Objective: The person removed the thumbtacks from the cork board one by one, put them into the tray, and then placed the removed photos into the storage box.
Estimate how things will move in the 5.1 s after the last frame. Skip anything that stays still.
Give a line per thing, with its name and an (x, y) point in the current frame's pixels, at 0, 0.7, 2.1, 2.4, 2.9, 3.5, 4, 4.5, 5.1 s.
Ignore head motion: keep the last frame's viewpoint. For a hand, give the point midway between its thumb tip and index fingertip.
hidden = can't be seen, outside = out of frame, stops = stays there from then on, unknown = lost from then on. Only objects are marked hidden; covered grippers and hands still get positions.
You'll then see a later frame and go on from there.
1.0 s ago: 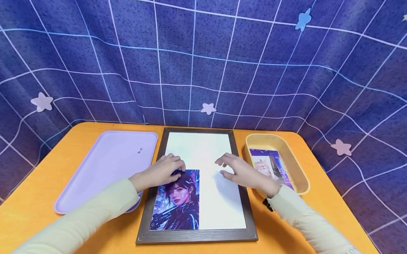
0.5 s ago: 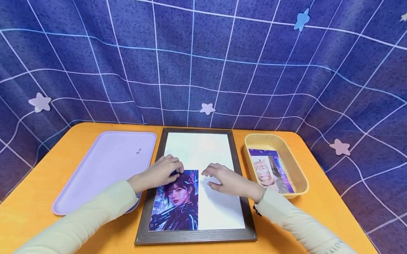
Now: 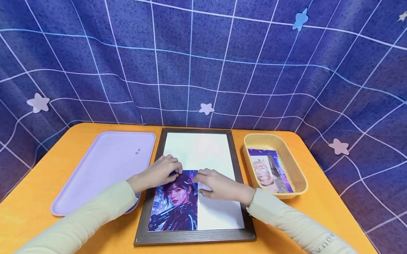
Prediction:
left hand: (175, 175) (175, 175) (175, 174) (175, 174) (175, 174) (176, 175) (176, 175) (176, 175) (169, 167)
right hand: (191, 187) (186, 197) unknown

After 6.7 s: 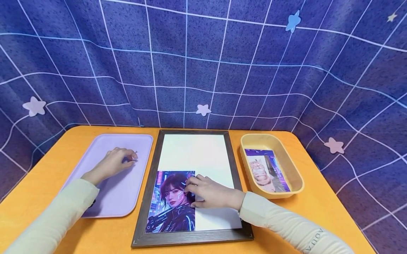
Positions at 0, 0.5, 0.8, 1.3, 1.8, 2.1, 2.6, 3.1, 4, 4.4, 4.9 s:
left hand: (130, 161) (129, 162) (129, 162) (135, 160) (149, 162) (155, 166) (162, 171) stops

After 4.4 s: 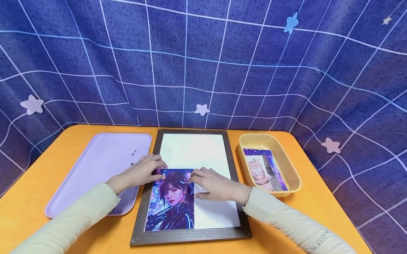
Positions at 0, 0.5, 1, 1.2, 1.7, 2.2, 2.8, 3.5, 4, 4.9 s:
purple cyberpunk woman photo: (172, 199) (172, 198) (172, 196) (173, 196) (173, 196) (174, 192) (175, 186) (178, 176) (190, 165) (228, 150)
left hand: (162, 174) (162, 173) (163, 171) (164, 170) (163, 166) (163, 162) (164, 155) (168, 145) (178, 137) (213, 123)
right hand: (187, 190) (202, 176) (225, 163) (236, 158) (259, 151) (278, 150) (285, 155) stops

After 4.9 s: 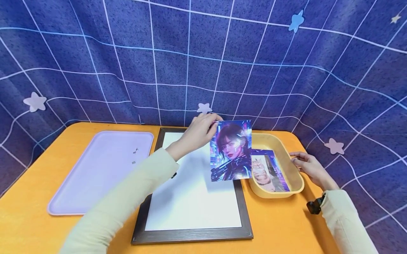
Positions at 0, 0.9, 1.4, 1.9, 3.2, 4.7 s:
purple cyberpunk woman photo: (231, 150) (266, 150) (264, 157) (258, 165) (267, 169) (267, 170)
left hand: (216, 123) (246, 123) (244, 130) (244, 137) (250, 152) (235, 158)

